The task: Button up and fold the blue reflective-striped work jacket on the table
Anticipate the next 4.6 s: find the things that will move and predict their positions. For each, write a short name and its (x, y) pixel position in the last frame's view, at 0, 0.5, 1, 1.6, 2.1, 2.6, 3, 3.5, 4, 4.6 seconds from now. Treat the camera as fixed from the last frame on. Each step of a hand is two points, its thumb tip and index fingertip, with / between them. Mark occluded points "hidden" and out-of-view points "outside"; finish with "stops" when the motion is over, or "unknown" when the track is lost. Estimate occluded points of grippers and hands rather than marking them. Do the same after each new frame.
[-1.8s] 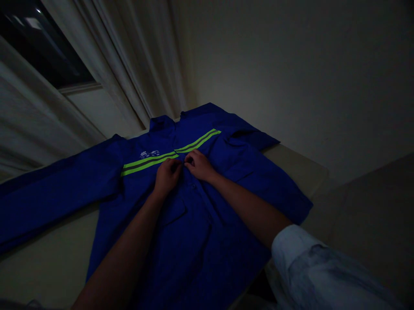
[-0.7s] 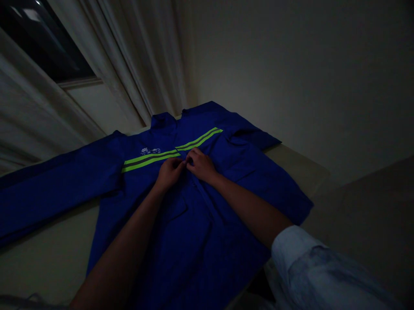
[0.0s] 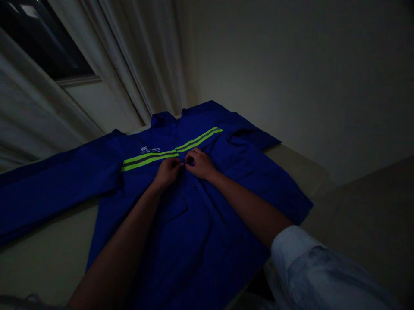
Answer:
blue work jacket with continuous reflective stripes: (194, 194) (195, 194) (195, 195) (195, 195) (195, 195) (195, 195) (194, 195) (193, 197) (196, 200) (194, 185)
left hand: (185, 164)/(182, 167) (184, 162)/(183, 161) (184, 163)/(182, 164) (182, 159)/(182, 162) (184, 162)/(183, 163) (184, 162)/(182, 161) (186, 164)/(184, 162) (184, 165)/(178, 153) (189, 181)/(179, 166) (189, 174)/(183, 160)
right hand: (186, 164)/(186, 162) (188, 160)/(186, 160) (187, 158)/(185, 159) (187, 157)/(186, 158) (186, 157)/(185, 158) (186, 157)/(184, 158) (190, 160)/(186, 152) (180, 172)/(183, 158) (195, 241)/(189, 198) (161, 128)/(167, 109)

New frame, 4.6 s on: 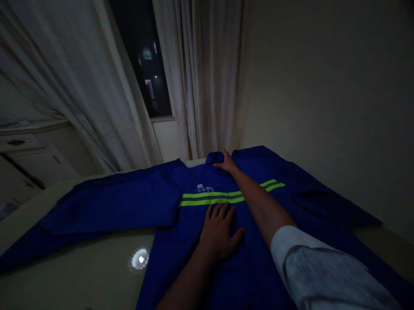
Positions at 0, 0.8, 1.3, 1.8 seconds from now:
blue work jacket with continuous reflective stripes: (243, 241) (252, 255) (254, 249) (247, 249)
left hand: (244, 228)/(236, 206) (240, 227)/(235, 208) (240, 226)/(235, 209) (233, 218)/(228, 203)

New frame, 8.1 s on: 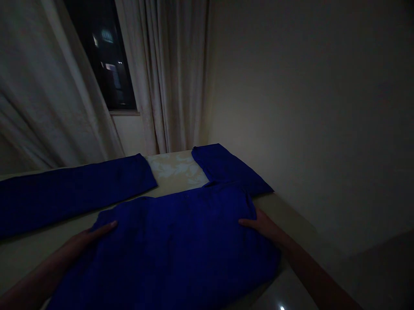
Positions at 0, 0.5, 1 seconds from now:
blue work jacket with continuous reflective stripes: (178, 245) (243, 179) (230, 177)
blue work jacket with split reflective stripes: (68, 193) (68, 193) (43, 198)
left hand: (116, 214)/(114, 228) (220, 224)/(209, 205) (146, 193)/(143, 185)
right hand: (242, 220)/(240, 206) (233, 119)/(237, 117) (192, 182)/(191, 176)

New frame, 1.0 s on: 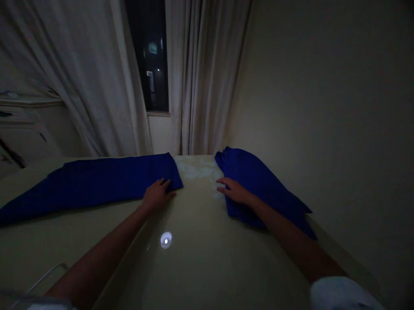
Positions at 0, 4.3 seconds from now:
blue work jacket with split reflective stripes: (100, 183) (194, 229)

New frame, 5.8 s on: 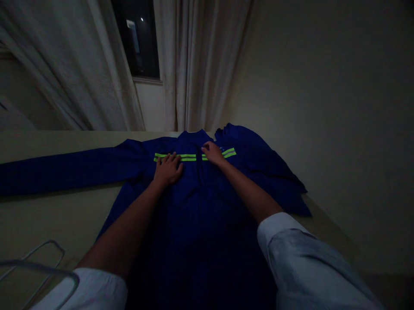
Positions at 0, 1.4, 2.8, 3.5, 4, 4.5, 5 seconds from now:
blue work jacket with split reflective stripes: (197, 215) (207, 226) (202, 212) (203, 209) (204, 210) (203, 210) (210, 216)
left hand: (181, 164)/(180, 158) outside/(215, 280) (194, 166)/(191, 158) (194, 160)/(193, 150) (194, 159)/(195, 152) (194, 159)/(195, 152) (198, 159)/(194, 151)
right hand: (201, 150)/(200, 150) outside (195, 149)/(195, 147) (198, 150)/(198, 150) (198, 153)/(197, 153) (199, 160)/(198, 161) outside

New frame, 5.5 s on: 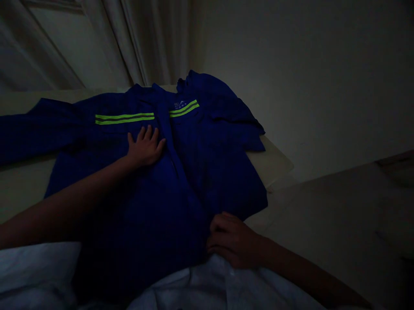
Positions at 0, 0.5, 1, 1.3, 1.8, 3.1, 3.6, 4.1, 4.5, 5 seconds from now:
blue work jacket with split reflective stripes: (175, 172) (172, 173) (166, 170) (164, 166) (168, 163) (162, 162) (161, 159) stops
left hand: (164, 138)/(157, 128) (162, 150)/(158, 137) (167, 221)/(171, 195) (163, 220)/(176, 199) (163, 157)/(163, 143) (177, 232)/(177, 221) (174, 217)/(184, 213) (179, 218)/(185, 214) (184, 215)/(187, 215) (191, 218)/(193, 213)
right hand: (209, 251)/(207, 249) (215, 268)/(210, 255) (183, 184)/(172, 159) (181, 191)/(166, 171) (160, 129)/(161, 125) (186, 234)/(178, 207) (193, 233)/(186, 205) (195, 226)/(191, 205) (199, 213)/(194, 209) (199, 218)/(195, 214)

